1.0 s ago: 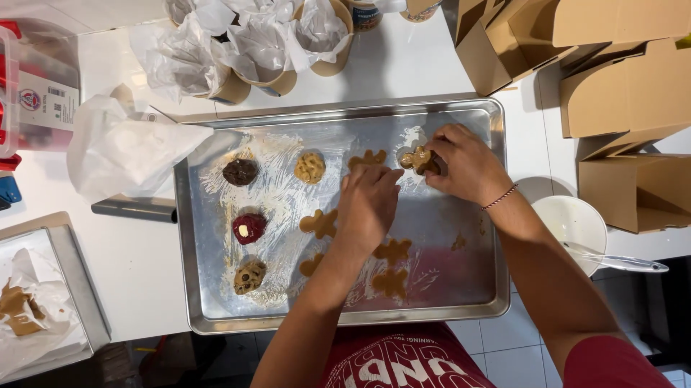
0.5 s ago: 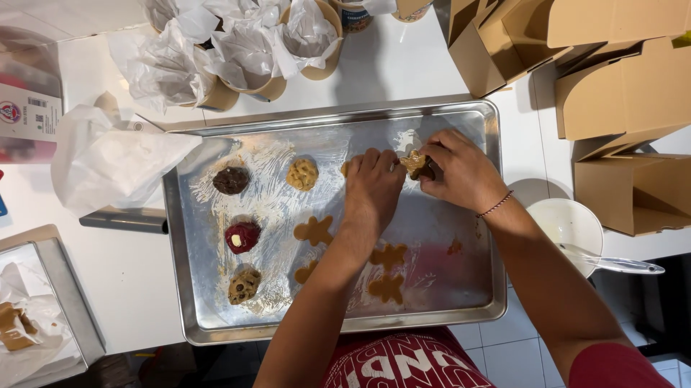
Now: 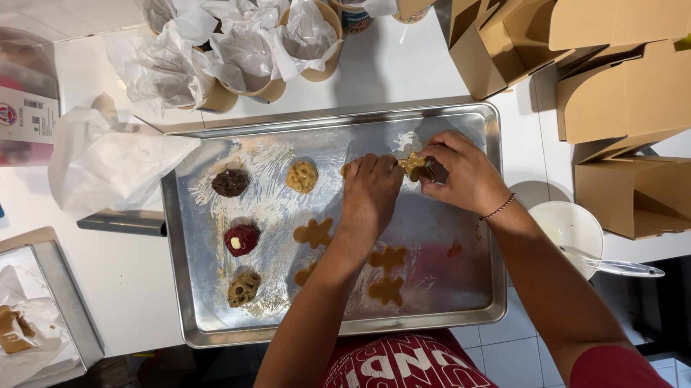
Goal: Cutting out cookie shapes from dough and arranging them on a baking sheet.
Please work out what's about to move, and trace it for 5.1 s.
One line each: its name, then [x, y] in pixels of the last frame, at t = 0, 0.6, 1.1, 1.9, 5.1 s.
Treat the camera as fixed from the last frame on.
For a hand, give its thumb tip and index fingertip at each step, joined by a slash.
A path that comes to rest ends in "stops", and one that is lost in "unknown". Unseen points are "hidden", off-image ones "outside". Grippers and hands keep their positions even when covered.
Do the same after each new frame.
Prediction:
metal gingerbread man cookie cutter: [421, 168] [421, 168] [422, 168] [419, 168] outside
gingerbread man dough cutout: [411, 165] [413, 164] [412, 164] [412, 165] [409, 150]
left hand: [393, 173]/[395, 176] [391, 175]/[396, 171] [393, 175]/[397, 172] [391, 174]/[395, 173] outside
right hand: [424, 179]/[423, 155] [426, 179]/[423, 155] [423, 177]/[422, 154] [424, 174]/[419, 154] outside

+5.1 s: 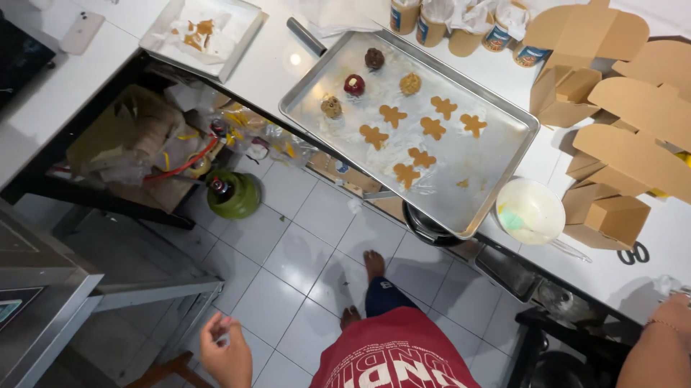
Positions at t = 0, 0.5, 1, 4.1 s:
metal gingerbread man cookie cutter: [668, 287] hidden hidden outside
left hand: [233, 320]/[223, 311] [369, 225]/[369, 216] [448, 170]/[441, 149] [400, 200]/[394, 193]

